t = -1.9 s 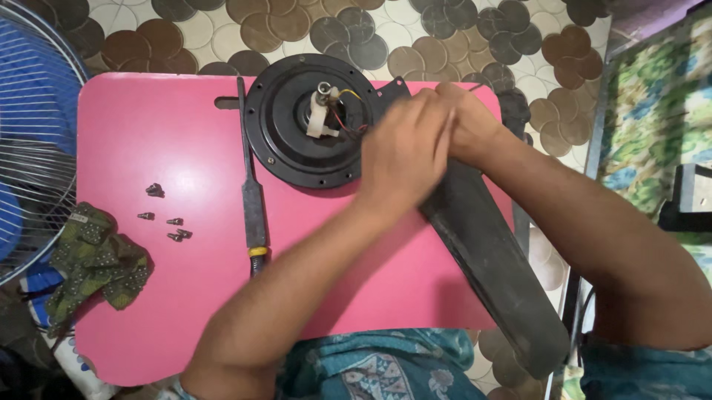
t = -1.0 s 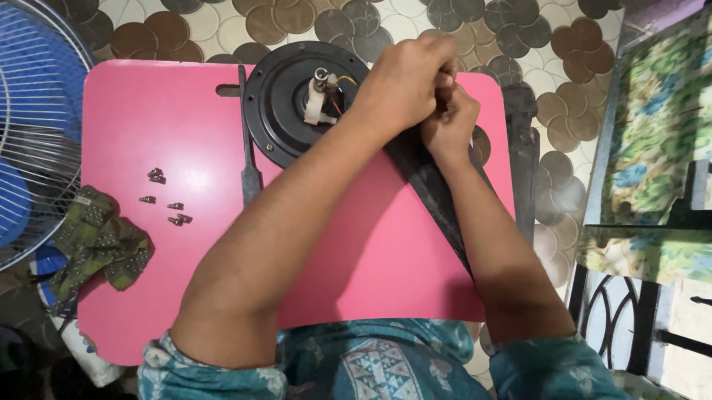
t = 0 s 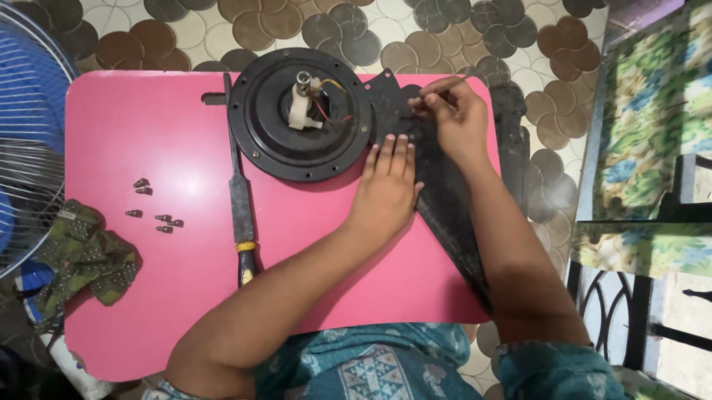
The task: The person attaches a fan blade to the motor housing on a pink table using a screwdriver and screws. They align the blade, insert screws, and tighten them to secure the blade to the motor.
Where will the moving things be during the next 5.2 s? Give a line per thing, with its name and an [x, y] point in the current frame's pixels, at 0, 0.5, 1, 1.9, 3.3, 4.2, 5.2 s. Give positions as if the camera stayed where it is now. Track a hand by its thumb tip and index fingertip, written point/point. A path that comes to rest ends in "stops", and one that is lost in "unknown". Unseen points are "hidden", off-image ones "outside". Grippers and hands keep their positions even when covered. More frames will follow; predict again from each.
black fan blade: [458, 220] [457, 217] [460, 216] [456, 217] [500, 182] [500, 186] [487, 184]
thin metal rod: [439, 89] [435, 87] [435, 71] hidden [431, 68] [427, 77] [440, 90]
left hand: [419, 185]/[409, 143] [421, 185]/[411, 146] [421, 78]/[424, 44] [439, 73]/[424, 29] [423, 79]/[419, 67] [420, 126]/[402, 86] [404, 125]/[399, 96]
right hand: [431, 95]/[427, 91] [432, 92]/[423, 92] [429, 96]/[422, 87] [429, 79]/[418, 79] [409, 95]/[412, 89] [414, 101]/[417, 100] [421, 102]/[417, 100]

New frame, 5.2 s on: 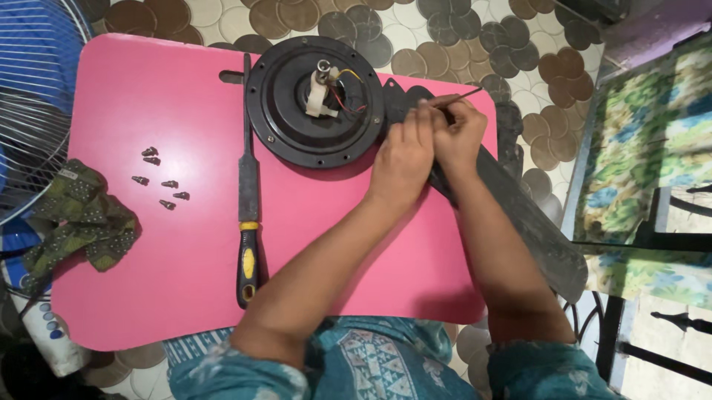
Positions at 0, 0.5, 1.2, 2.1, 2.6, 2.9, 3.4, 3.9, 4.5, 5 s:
black fan blade: [492, 191] [496, 185] [506, 183] [506, 182] [501, 183] [510, 184] [490, 190] [448, 237] stops
thin metal rod: [456, 98] [455, 97] [456, 88] [450, 83] [450, 90] [481, 93] [502, 127] [471, 130] [467, 112] [462, 106]
left hand: [419, 127]/[417, 99] [387, 127]/[385, 90] [415, 164]/[414, 134] [448, 91]/[445, 78] [455, 96]/[451, 79] [439, 148]/[420, 103] [432, 148]/[423, 99] [450, 165]/[416, 101] [451, 167]/[410, 103] [452, 167]/[411, 105]
right hand: [436, 108]/[433, 105] [437, 108]/[429, 109] [434, 99]/[433, 101] [430, 105]/[437, 103] [436, 101]/[435, 94] [468, 99]/[468, 101] [509, 146]/[507, 146] [492, 155]/[481, 135] [465, 123]/[464, 112] [464, 117]/[463, 106]

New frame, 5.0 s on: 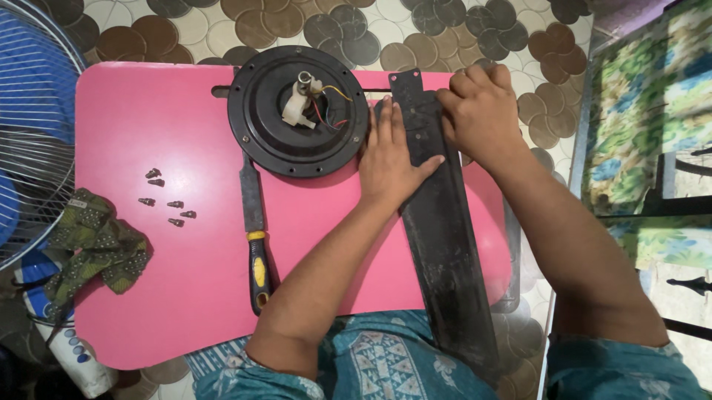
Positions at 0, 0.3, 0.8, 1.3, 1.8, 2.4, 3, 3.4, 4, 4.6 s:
black fan blade: [441, 228] [439, 229] [441, 226] [441, 224] [440, 224] [439, 225] [436, 226] [438, 233] [421, 222] [423, 220]
left hand: [440, 162]/[392, 103] [440, 162]/[392, 103] [442, 163]/[392, 104] [441, 163]/[393, 104] [442, 162]/[393, 105] [441, 163]/[391, 104] [461, 80]/[473, 55] [480, 90]/[483, 77] [444, 78]/[452, 62] [457, 79]/[458, 68]
right hand: [446, 111]/[444, 99] [442, 112]/[440, 105] [439, 112]/[427, 102] [438, 111]/[433, 101] [435, 114]/[428, 107] [434, 111]/[432, 101] [420, 106]/[420, 86] [414, 112]/[411, 97] [430, 96]/[432, 98] [423, 101]/[426, 97]

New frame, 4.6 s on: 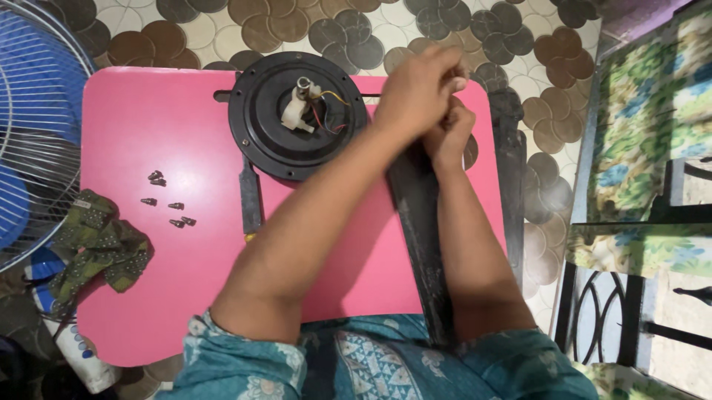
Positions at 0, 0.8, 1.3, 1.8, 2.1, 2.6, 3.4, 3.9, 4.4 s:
black fan blade: [423, 222] [418, 219] [434, 225] [438, 217] [457, 225] [458, 258] [451, 243] [448, 245] [423, 259]
round black motor housing: [297, 114] [297, 114] [297, 114] [297, 114] [297, 114] [301, 109] [301, 108] [297, 110] [274, 114]
thin metal rod: hidden [433, 81] [335, 137] [222, 201] [222, 235] [219, 243] stops
left hand: [457, 83]/[458, 72] [438, 82]/[434, 75] [444, 63]/[438, 46] [243, 191]/[226, 185] [237, 188]/[219, 178] [314, 134]/[277, 46] [322, 123]/[288, 74] [311, 122]/[270, 76] [179, 204]/[187, 192]
right hand: [424, 105]/[428, 101] [426, 95]/[429, 104] [422, 107]/[445, 78] [402, 168]/[452, 118] [418, 193]/[448, 125] [418, 243]/[420, 168] [407, 237]/[409, 163] [397, 238]/[408, 159] [311, 240]/[290, 200]

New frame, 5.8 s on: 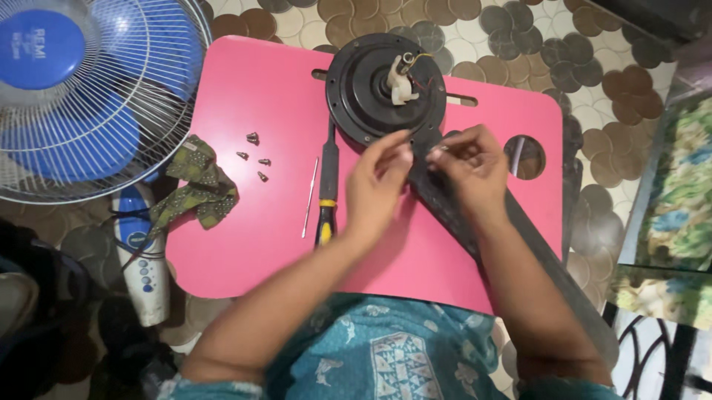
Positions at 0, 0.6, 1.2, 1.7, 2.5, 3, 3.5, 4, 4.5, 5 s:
black fan blade: [506, 233] [477, 228] [482, 229] [484, 231] [481, 232] [480, 233] [478, 197] [473, 184] [490, 245] [491, 245]
file-like screwdriver with black and yellow handle: [330, 169] [330, 169] [330, 169] [330, 169] [330, 169] [330, 169] [306, 160] [327, 206] [618, 97] [591, 111]
small metal screw: [434, 158] [438, 127] [433, 127] [425, 128] [429, 135] stops
left hand: [412, 163]/[404, 147] [436, 191]/[432, 199] [436, 191]/[434, 199] [436, 191]/[434, 202] [435, 191]/[436, 197] [436, 190]/[437, 194] [442, 194]/[452, 197] [438, 193]/[444, 193] [437, 191]/[437, 194] [436, 191]/[436, 193]
right hand: [435, 154]/[447, 143] [441, 129]/[440, 115] [439, 132]/[435, 117] [444, 147]/[428, 129] [435, 139]/[434, 130] [444, 127]/[440, 100] [333, 204]/[319, 204] [345, 171]/[337, 154] [702, 88]/outside [643, 106]/[694, 70]

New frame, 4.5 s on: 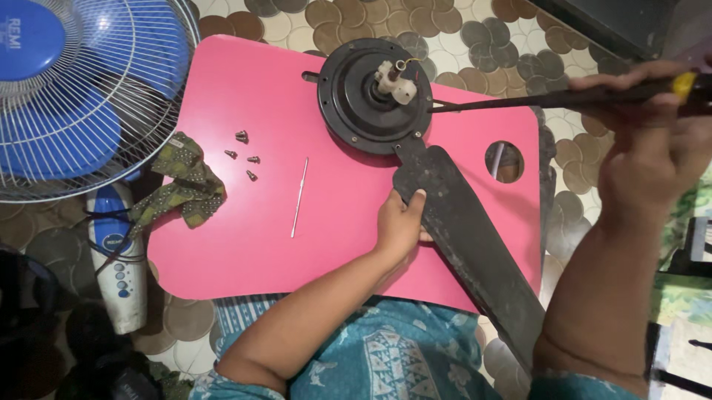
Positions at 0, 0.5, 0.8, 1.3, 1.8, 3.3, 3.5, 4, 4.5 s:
file-like screwdriver with black and yellow handle: [590, 97] [568, 107] [564, 108] [540, 101] [531, 63] [522, 62] [516, 65] [511, 57] [500, 65]
right hand: [659, 93]/[688, 64] [610, 108]/[652, 76] [605, 108]/[649, 77] [559, 82]/[586, 66] [594, 23]/outside [597, 26]/[570, 13] [546, 45]/[549, 23] [522, 53]/[542, 15] [480, 75]/[499, 42]

